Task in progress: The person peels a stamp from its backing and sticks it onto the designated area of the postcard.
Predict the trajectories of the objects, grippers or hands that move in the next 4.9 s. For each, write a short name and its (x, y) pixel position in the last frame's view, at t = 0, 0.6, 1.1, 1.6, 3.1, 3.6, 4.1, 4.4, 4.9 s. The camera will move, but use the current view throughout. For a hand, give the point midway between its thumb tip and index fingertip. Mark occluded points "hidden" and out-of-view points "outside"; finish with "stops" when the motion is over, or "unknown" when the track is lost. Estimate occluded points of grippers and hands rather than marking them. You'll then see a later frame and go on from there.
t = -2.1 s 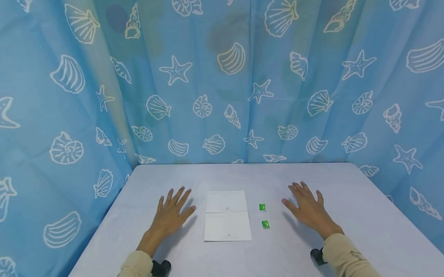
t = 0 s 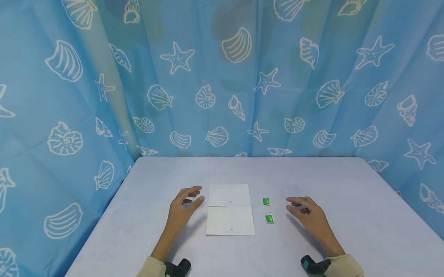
left hand: (207, 190) (210, 192) (211, 194) (214, 196) (218, 198) stops
right hand: (287, 199) (286, 201) (282, 204) (278, 208) (273, 215) stops

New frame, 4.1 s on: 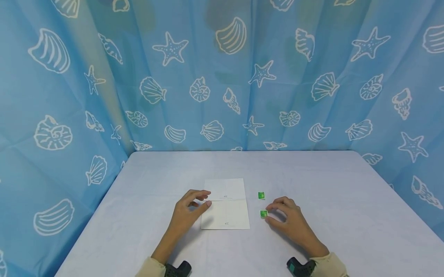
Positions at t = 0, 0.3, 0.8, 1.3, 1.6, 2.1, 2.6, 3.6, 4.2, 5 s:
green stamp: (264, 214) (264, 214) (264, 214) (266, 211) (267, 209) (267, 208) (264, 208) (259, 208) stops
left hand: (215, 195) (215, 195) (215, 195) (215, 195) (216, 196) (217, 196) (219, 198) (224, 200) (225, 201) (228, 203)

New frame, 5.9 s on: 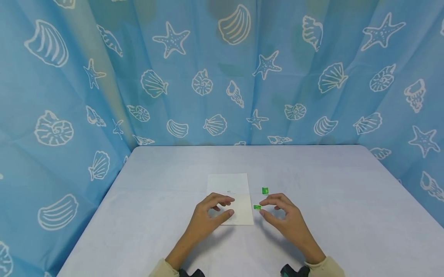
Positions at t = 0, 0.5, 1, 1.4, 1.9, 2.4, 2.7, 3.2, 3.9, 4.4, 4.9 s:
green stamp: (257, 207) (256, 208) (254, 209) (252, 210) (250, 212) (247, 214) (246, 215) stops
left hand: (236, 202) (239, 204) (240, 205) (242, 206) (243, 208) (244, 210) (244, 212) (246, 217) (244, 216) stops
right hand: (262, 206) (260, 206) (259, 207) (257, 208) (255, 209) (252, 212) (251, 212) (250, 215) (251, 217) (254, 214) (254, 213)

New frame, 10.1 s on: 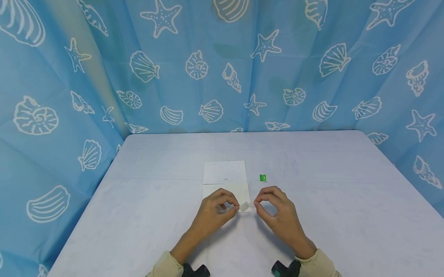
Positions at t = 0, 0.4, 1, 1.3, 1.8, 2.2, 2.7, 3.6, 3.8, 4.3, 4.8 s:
white stamp backing paper: (251, 205) (252, 205) (255, 202) (258, 200) (261, 198) (264, 197) (264, 200) hidden hidden hidden hidden
right hand: (257, 201) (257, 201) (261, 199) (264, 197) (267, 195) (270, 195) (270, 197) (257, 205) (253, 206) (255, 203) (251, 206)

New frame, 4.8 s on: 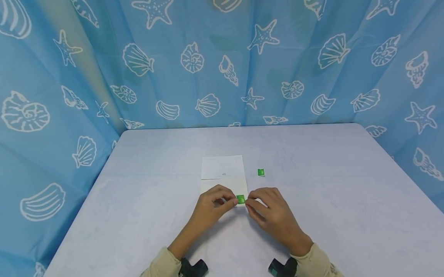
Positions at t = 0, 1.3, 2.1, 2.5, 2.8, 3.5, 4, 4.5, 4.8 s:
green stamp: (241, 199) (239, 201) (242, 200) (242, 200) (242, 200) (243, 200) (248, 190) (249, 185) (249, 181)
left hand: (241, 198) (239, 198) (211, 173) (208, 168) (208, 167) (209, 172) stops
right hand: (249, 202) (247, 199) (248, 198) (248, 198) (249, 198) (250, 197) (254, 189) (255, 183) (254, 179)

